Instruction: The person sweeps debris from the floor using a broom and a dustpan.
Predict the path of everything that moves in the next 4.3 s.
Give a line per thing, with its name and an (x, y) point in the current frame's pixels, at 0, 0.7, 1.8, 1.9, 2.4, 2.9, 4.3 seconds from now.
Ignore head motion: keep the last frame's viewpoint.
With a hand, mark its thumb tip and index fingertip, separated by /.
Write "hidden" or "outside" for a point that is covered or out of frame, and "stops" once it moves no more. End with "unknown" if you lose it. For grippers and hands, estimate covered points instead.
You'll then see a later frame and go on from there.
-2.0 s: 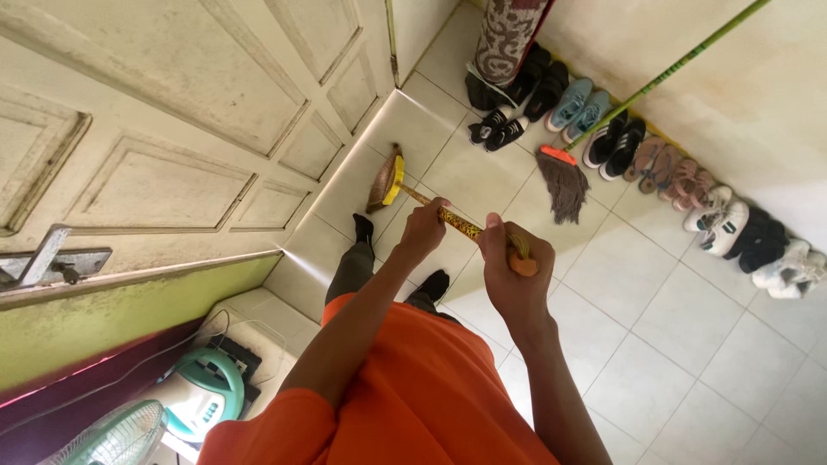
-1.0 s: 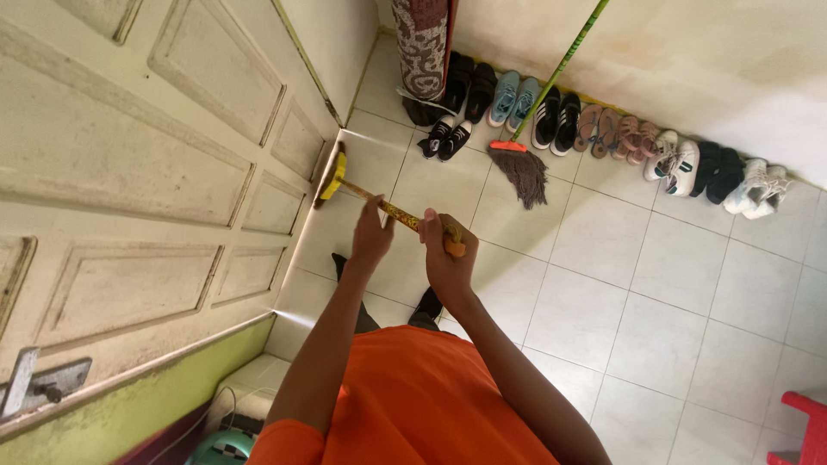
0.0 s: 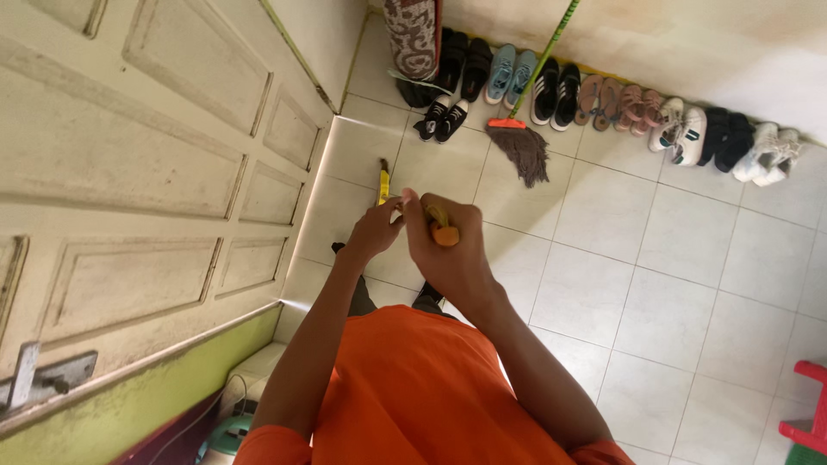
yellow broom with leopard-print handle: (398, 207) (380, 210) (374, 241) (372, 245) (348, 275) (316, 301) (323, 335)
left hand: (404, 218)/(401, 204) (382, 216)/(373, 200) (383, 257)/(382, 254) (383, 261)/(381, 253) (351, 290)/(351, 274) (315, 307)/(314, 295) (324, 334)/(331, 325)
right hand: (404, 196)/(422, 235) (416, 188)/(422, 228) (384, 242)/(400, 277) (386, 249)/(401, 286) (384, 246)/(391, 312) (396, 299)/(370, 332) (366, 426)/(311, 460)

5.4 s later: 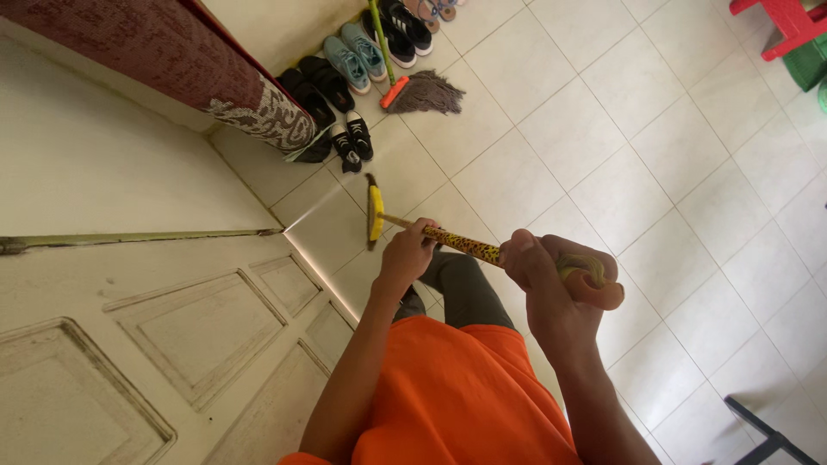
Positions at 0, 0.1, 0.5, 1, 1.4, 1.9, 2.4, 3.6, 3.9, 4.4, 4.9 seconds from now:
yellow broom with leopard-print handle: (432, 232) (421, 227) (386, 195) (366, 195) (350, 217) (343, 224) (359, 209) (294, 131) (323, 167) (384, 229) (401, 155)
left hand: (436, 239)/(434, 229) (424, 235)/(421, 223) (389, 205)/(386, 192) (370, 212)/(359, 193) (356, 233)/(345, 215) (354, 240)/(344, 222) (375, 230)/(368, 210) (283, 118)/(299, 122) (324, 133)/(340, 137) (412, 186)/(424, 190) (421, 131)/(437, 134)
right hand: (526, 238)/(540, 294) (519, 230)/(530, 279) (479, 176)/(491, 221) (419, 173)/(429, 216) (362, 199)/(375, 241) (340, 205)/(356, 242) (344, 188)/(364, 225) (305, 129)/(328, 172) (340, 162)/(354, 204) (403, 211)/(402, 241) (366, 160)/(382, 168)

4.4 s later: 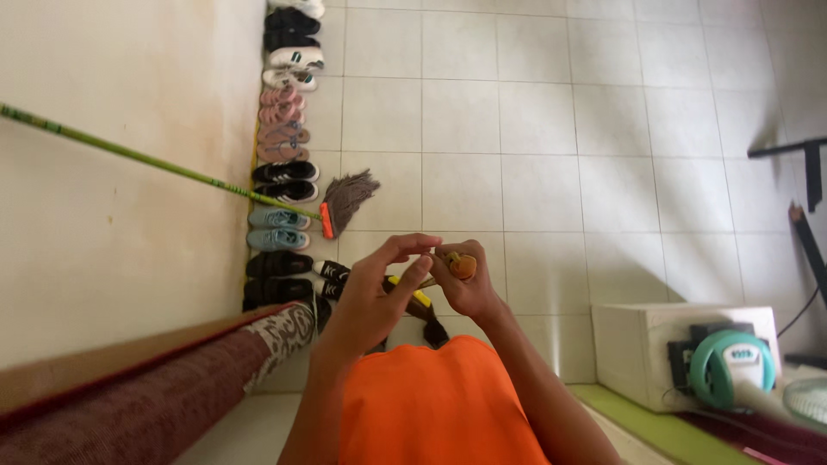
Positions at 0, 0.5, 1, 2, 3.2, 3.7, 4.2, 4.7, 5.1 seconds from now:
yellow broom with leopard-print handle: (428, 283) (389, 223) (393, 220) (426, 177) (415, 171) (403, 152) (397, 178) (438, 210) (457, 207)
left hand: (426, 259)/(434, 245) (396, 218)/(406, 202) (397, 208)/(412, 185) (457, 150)/(463, 129) (430, 156)/(448, 121) (408, 132)/(431, 104) (362, 157)/(367, 153) (430, 225)/(422, 213) (444, 226)/(440, 218)
right hand: (428, 258)/(447, 278) (363, 237)/(379, 231) (362, 233)/(377, 220) (391, 210)/(407, 196) (400, 170)/(401, 176) (389, 167)/(394, 159) (376, 163)/(382, 177) (422, 186)/(430, 203) (519, 178)/(522, 190)

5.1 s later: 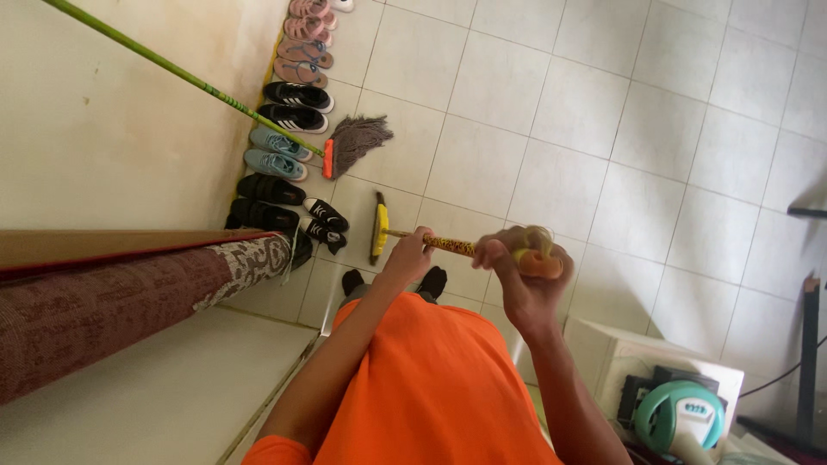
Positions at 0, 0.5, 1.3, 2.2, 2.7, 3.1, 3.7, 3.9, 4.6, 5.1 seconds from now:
yellow broom with leopard-print handle: (435, 242) (427, 216) (436, 230) (439, 213) (440, 227) (450, 223) (445, 215) (441, 220) (432, 240) (439, 233)
left hand: (433, 247)/(430, 238) (415, 214)/(420, 200) (430, 232)/(431, 215) (428, 215)/(425, 206) (438, 227)/(418, 214) (453, 225)/(436, 209) (449, 217)/(444, 214) (439, 234)/(428, 215) (430, 255)/(413, 248) (437, 248)/(425, 238)
right hand: (488, 242)/(490, 256) (504, 251)/(493, 276) (485, 252)/(498, 289) (497, 198)/(508, 229) (495, 198)/(504, 232) (475, 198)/(501, 229) (475, 198)/(511, 231) (483, 209)/(515, 249) (525, 196)/(540, 242) (502, 193)/(517, 217)

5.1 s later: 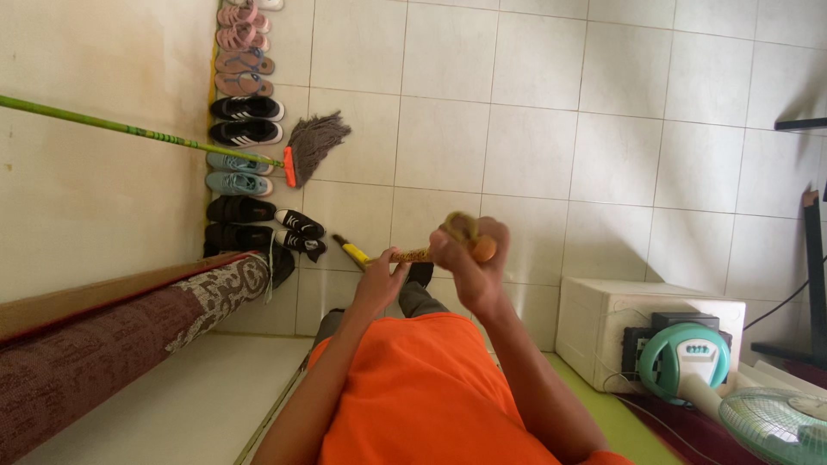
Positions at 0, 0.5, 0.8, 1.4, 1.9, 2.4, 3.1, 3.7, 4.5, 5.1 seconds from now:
yellow broom with leopard-print handle: (401, 257) (399, 223) (411, 190) (404, 134) (349, 117) (342, 118) (354, 109) (397, 198) (443, 315) (446, 310)
left hand: (408, 260)/(397, 249) (401, 232)/(401, 213) (409, 202)/(410, 193) (401, 163)/(402, 148) (363, 157)/(356, 142) (358, 152)/(355, 142) (376, 144)/(380, 134) (410, 217)/(419, 199) (430, 204)/(409, 239) (442, 289)/(462, 302)
right hand: (446, 235)/(466, 259) (414, 228)/(452, 243) (423, 205)/(466, 218) (545, 114)/(506, 148) (398, 61)/(373, 96) (384, 65)/(366, 105) (308, 87)/(329, 113) (349, 269)/(359, 243) (456, 336)/(443, 336) (442, 287)/(432, 305)

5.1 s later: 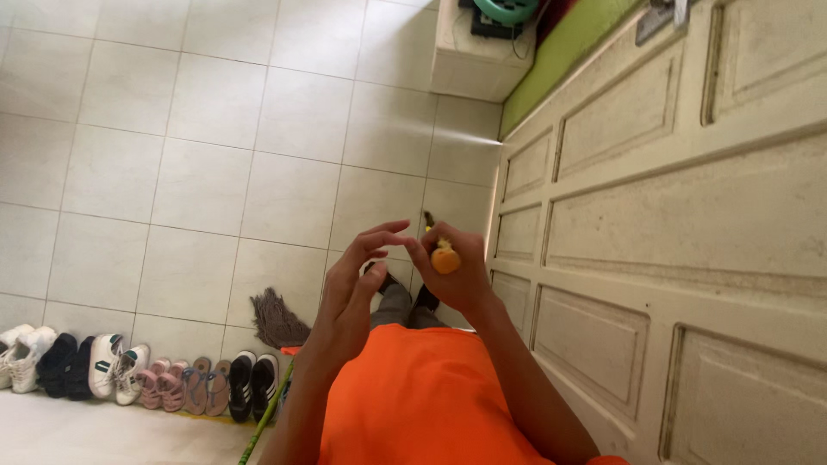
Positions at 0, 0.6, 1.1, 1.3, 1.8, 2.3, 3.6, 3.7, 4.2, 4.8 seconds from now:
yellow broom with leopard-print handle: (437, 240) (459, 241) (483, 244) (473, 234) (462, 213) (413, 201) (381, 144) (387, 139) (440, 123) (499, 87)
left hand: (376, 268)/(402, 240) (487, 273)/(483, 297) (481, 230)/(457, 259) (463, 214)/(453, 251) (446, 200)/(437, 245) (489, 203)/(456, 249) (332, 120)/(321, 120) (340, 121)/(327, 120) (407, 75)/(405, 87) (528, 36)/(529, 59)
right hand: (409, 244)/(431, 255) (435, 271)/(447, 266) (465, 248)/(471, 239) (452, 243)/(459, 231) (436, 224)/(437, 231) (423, 220)/(411, 215) (393, 163)/(405, 162) (401, 162)/(412, 159) (451, 146)/(452, 142) (473, 129)/(475, 132)

